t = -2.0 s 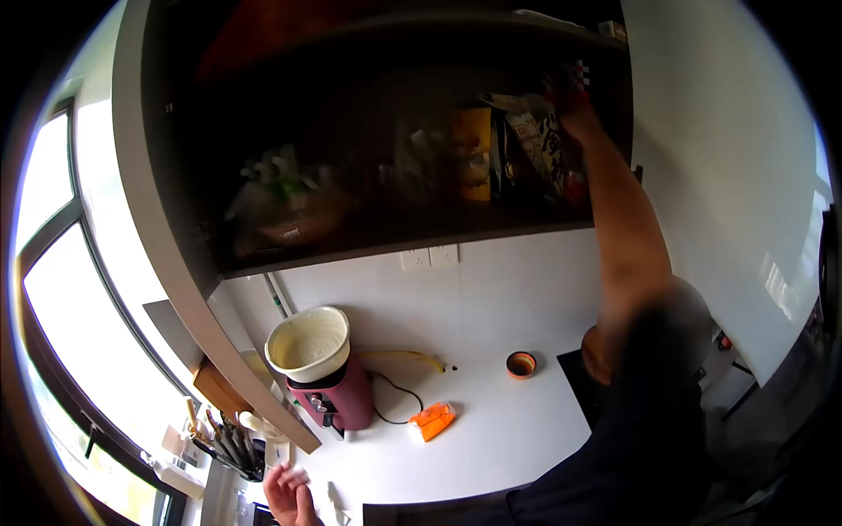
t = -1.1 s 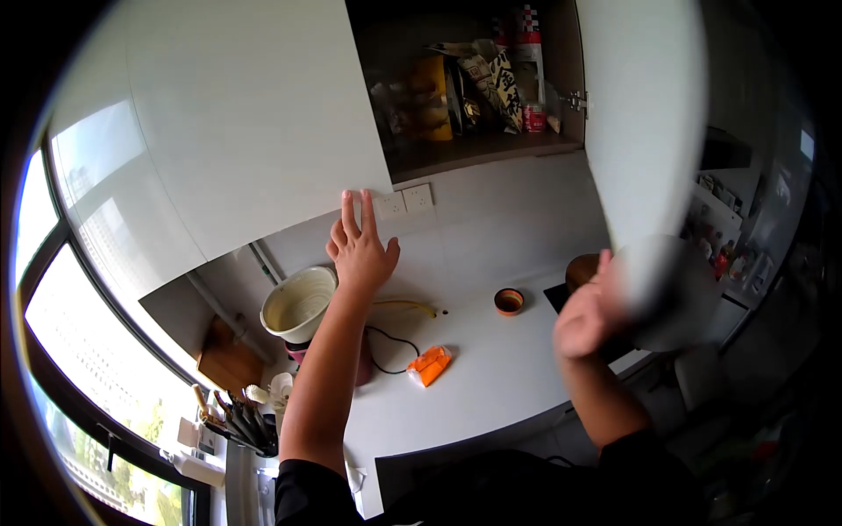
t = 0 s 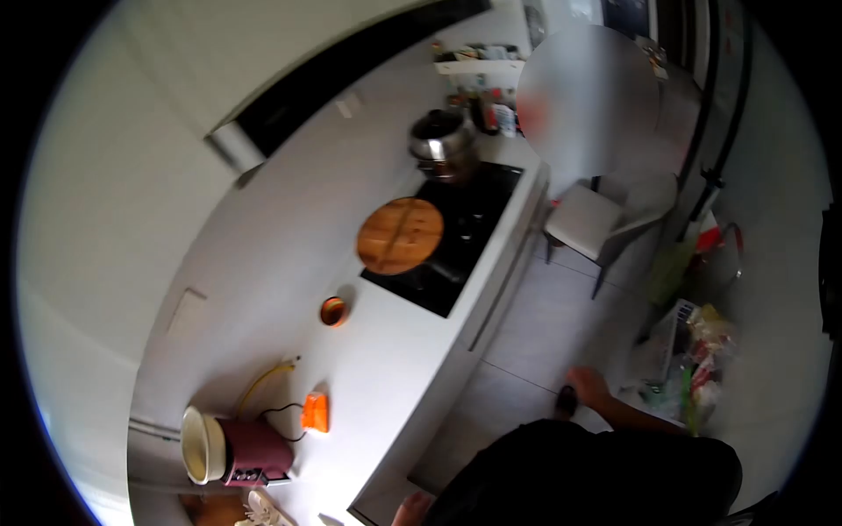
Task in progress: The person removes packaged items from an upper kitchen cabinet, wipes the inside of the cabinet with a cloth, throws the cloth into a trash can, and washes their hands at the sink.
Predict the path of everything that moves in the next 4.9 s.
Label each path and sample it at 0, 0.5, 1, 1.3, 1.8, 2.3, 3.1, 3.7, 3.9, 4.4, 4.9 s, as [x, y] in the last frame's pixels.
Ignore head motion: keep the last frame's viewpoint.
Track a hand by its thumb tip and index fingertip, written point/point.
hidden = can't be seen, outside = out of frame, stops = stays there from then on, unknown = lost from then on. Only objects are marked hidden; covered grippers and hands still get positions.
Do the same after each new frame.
left hand: [432, 498]/[425, 485] [521, 318]/[510, 307] [530, 193]/[523, 191] [527, 192]/[518, 189] [517, 146]/[503, 147] [521, 128]/[506, 128] [507, 141]/[491, 139] [513, 140]/[498, 141] [513, 150]/[497, 150] [526, 244]/[508, 257] [537, 409]/[522, 427]
right hand: [569, 372]/[571, 378] [643, 232]/[659, 230] [660, 212]/[661, 221] [655, 205]/[664, 210] [474, 17]/[464, 19] [464, 4]/[456, 8] [537, 3]/[533, 2] [549, 3]/outside [547, 4]/[538, 0] [506, 142]/[503, 155] [447, 301]/[460, 314]

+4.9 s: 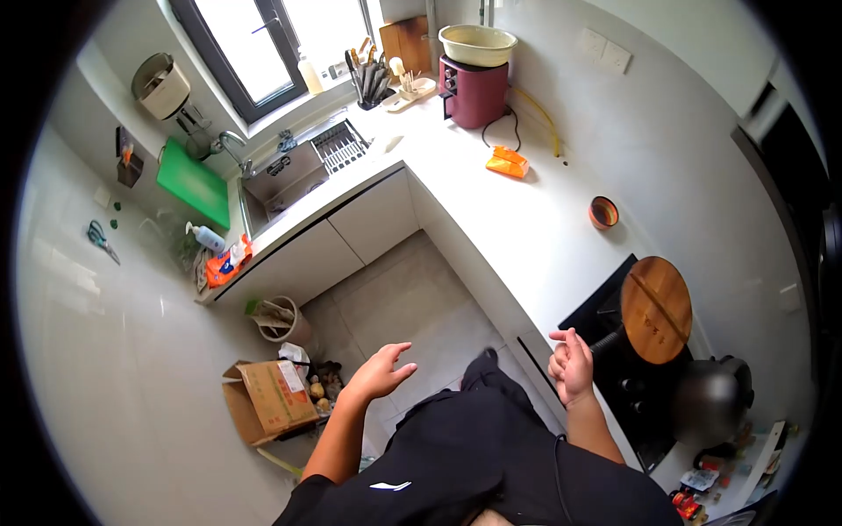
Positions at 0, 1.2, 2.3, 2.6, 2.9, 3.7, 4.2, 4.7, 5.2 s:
crumpled white cloth: [385, 143] [390, 142] [634, 447] [657, 455] [661, 460] [669, 462] stops
beige padded chair: [579, 517] [579, 517] [579, 517] [579, 517] outside outside outside stops
left hand: [415, 367]/[408, 345] [384, 140]/[384, 138] [640, 445]/[643, 440] [648, 455]/[666, 448] [653, 467]/[666, 454] [655, 458]/[660, 447] [654, 495]/[658, 487] outside unknown
right hand: [573, 329]/[554, 339] [446, 286]/[452, 292] [459, 511]/[456, 508] outside outside outside outside outside outside

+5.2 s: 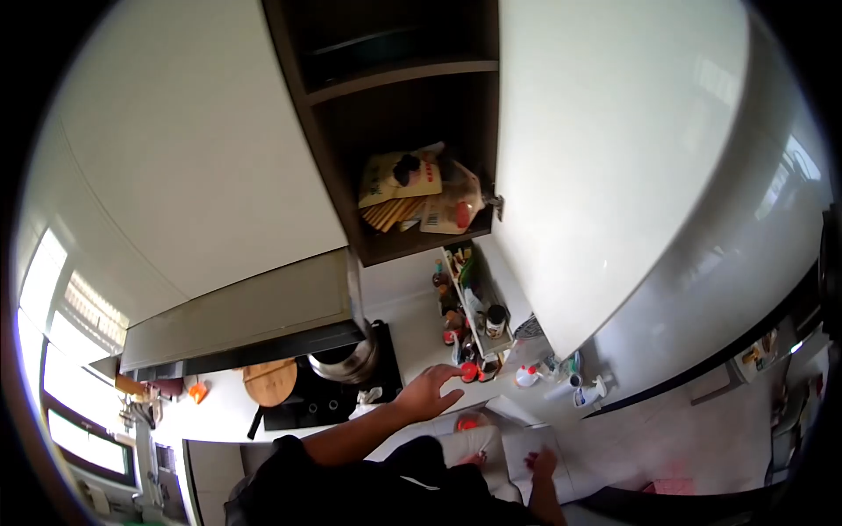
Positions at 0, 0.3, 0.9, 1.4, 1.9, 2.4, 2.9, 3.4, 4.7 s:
dark green triangular strainer basket: [368, 50] [368, 50] [349, 51] [380, 138] [443, 327] [407, 402] [409, 350] [391, 322] [391, 322]
tan seasoning pouch with red label: [453, 200] [453, 200] [453, 200] [453, 200] [453, 200] [453, 200] [453, 200] [453, 200] [433, 223]
left hand: [461, 394]/[464, 374] [398, 362]/[394, 364] [348, 319]/[342, 319] [347, 330]/[350, 306] [452, 382]/[455, 379] [427, 426]/[426, 428] [420, 385]/[417, 386] [427, 376]/[427, 380] [441, 301]/[409, 262]
right hand: [532, 452]/[537, 451] [532, 400]/[532, 404] [384, 39]/[368, 24] [451, 239]/[416, 215] [475, 381]/[461, 364] [502, 420]/[499, 416] [527, 421]/[526, 401] [501, 374]/[503, 371] [436, 254]/[440, 253]

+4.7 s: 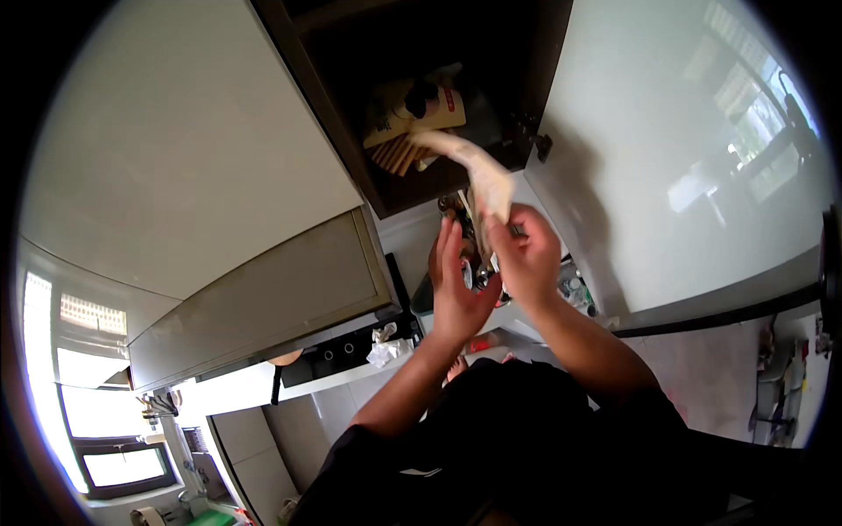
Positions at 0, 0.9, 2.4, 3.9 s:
tan seasoning pouch with red label: [480, 178] [478, 266] [469, 284] [495, 355]
yellow food pouch: [414, 108] [414, 108] [414, 108] [489, 309]
left hand: [493, 271]/[456, 229] [474, 301]/[468, 289] [473, 332]/[472, 321] [475, 353]/[444, 309]
right hand: [493, 222]/[495, 218] [506, 292]/[502, 278] [496, 318]/[495, 299] [527, 315]/[512, 299]

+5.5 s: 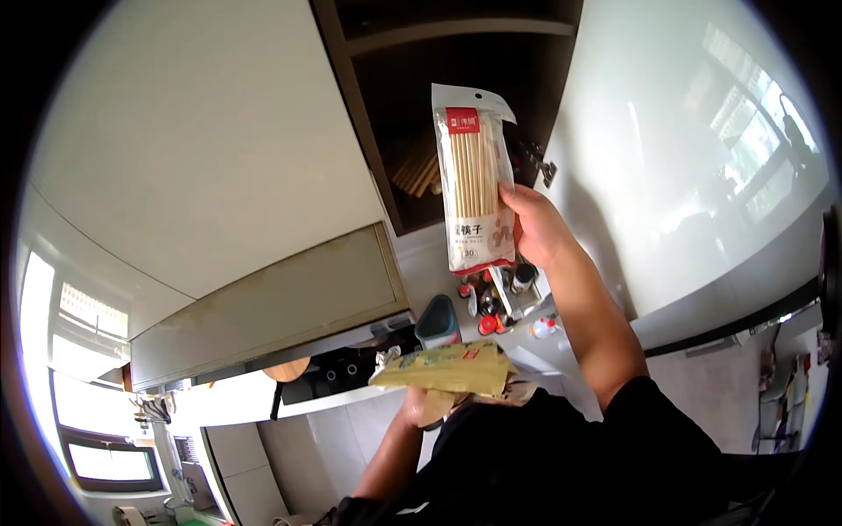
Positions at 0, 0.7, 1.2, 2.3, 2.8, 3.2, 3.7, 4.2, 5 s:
tan seasoning pouch with red label: [454, 401] [510, 379] [464, 419] [461, 414] [455, 416] [460, 416] [451, 419] [415, 430] [479, 436]
yellow food pouch: [445, 368] [496, 336] [468, 377] [459, 367] [452, 366] [453, 365] [448, 365] [429, 374] [423, 401]
pack of disposable chopsticks: [474, 181] [501, 256] [443, 314] [431, 305] [417, 303] [420, 304] [416, 301] [405, 318] [399, 338]
bamboo stick mat: [418, 171] [418, 171] [418, 171] [525, 77] [519, 104] [443, 123] [484, 98] [507, 190] [444, 311]
bunch of white packets and silver foil bag: [485, 150] [485, 150] [485, 150] [459, 92] [445, 127] [426, 158] [451, 169] stops
left hand: [452, 380]/[451, 342] [497, 373]/[486, 296] [471, 408]/[463, 367] [464, 393]/[460, 359] [464, 390]/[459, 354] [459, 384]/[449, 351] [453, 371]/[444, 335] [439, 374]/[428, 335] [427, 373]/[416, 332]
right hand: [504, 183]/[486, 190] [522, 291]/[513, 283] [456, 202]/[455, 169] [509, 74]/[515, 71] [495, 99]/[501, 94] [436, 130]/[447, 112] [475, 88]/[483, 79] [531, 172]/[529, 159] [435, 262]/[429, 233]

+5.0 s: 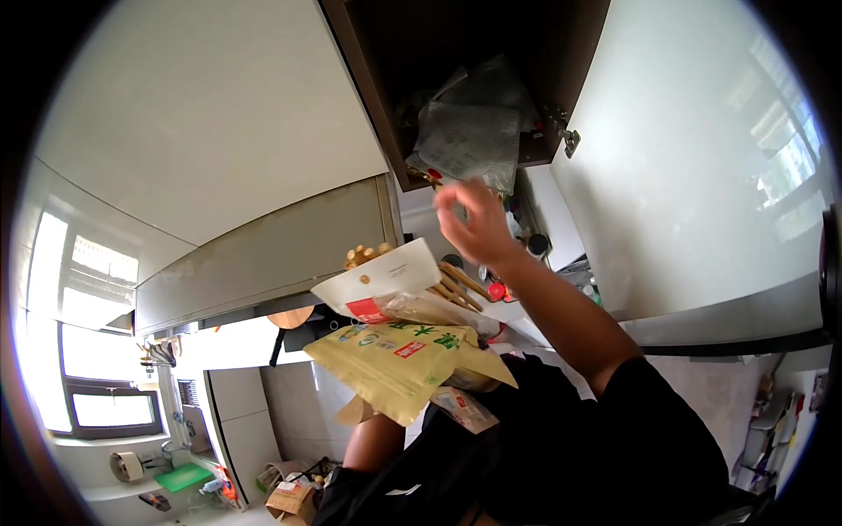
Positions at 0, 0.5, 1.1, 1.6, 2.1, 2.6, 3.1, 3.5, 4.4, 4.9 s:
tan seasoning pouch with red label: [460, 408] [425, 416] [424, 415] [418, 417] [417, 417] [416, 418] [401, 423] [414, 427] [425, 420] [428, 381]
yellow food pouch: [401, 366] [365, 376] [365, 381] [363, 383] [362, 383] [360, 382] [352, 384] [378, 395] [388, 420] [400, 384]
pack of disposable chopsticks: [395, 295] [350, 317] [351, 326] [347, 330] [349, 330] [350, 330] [340, 333] [359, 358] [368, 412] [386, 375]
bamboo stick mat: [434, 274] [379, 293] [375, 301] [370, 306] [370, 307] [371, 306] [365, 313] [380, 340] hidden hidden
bunch of white packets and silver foil bag: [470, 135] [468, 47] [464, 87] [464, 97] [493, 69] [500, 72] [521, 128] [513, 267] [459, 329] [447, 288]
left hand: [416, 335]/[412, 291] [376, 362]/[372, 325] [377, 373]/[370, 343] [375, 379]/[367, 350] [375, 384]/[368, 357] [368, 388]/[361, 361] [362, 398]/[353, 370] [369, 406]/[355, 378] [412, 430]/[402, 415] [421, 392]/[413, 383]
right hand: [437, 220]/[434, 189] [496, 76]/[492, 53] [482, 99]/[486, 87] [462, 126]/[455, 108] [497, 71]/[503, 56] [504, 77]/[512, 64] [533, 141]/[544, 125] [524, 266]/[522, 252] [471, 324]/[469, 317] [453, 292]/[456, 281]

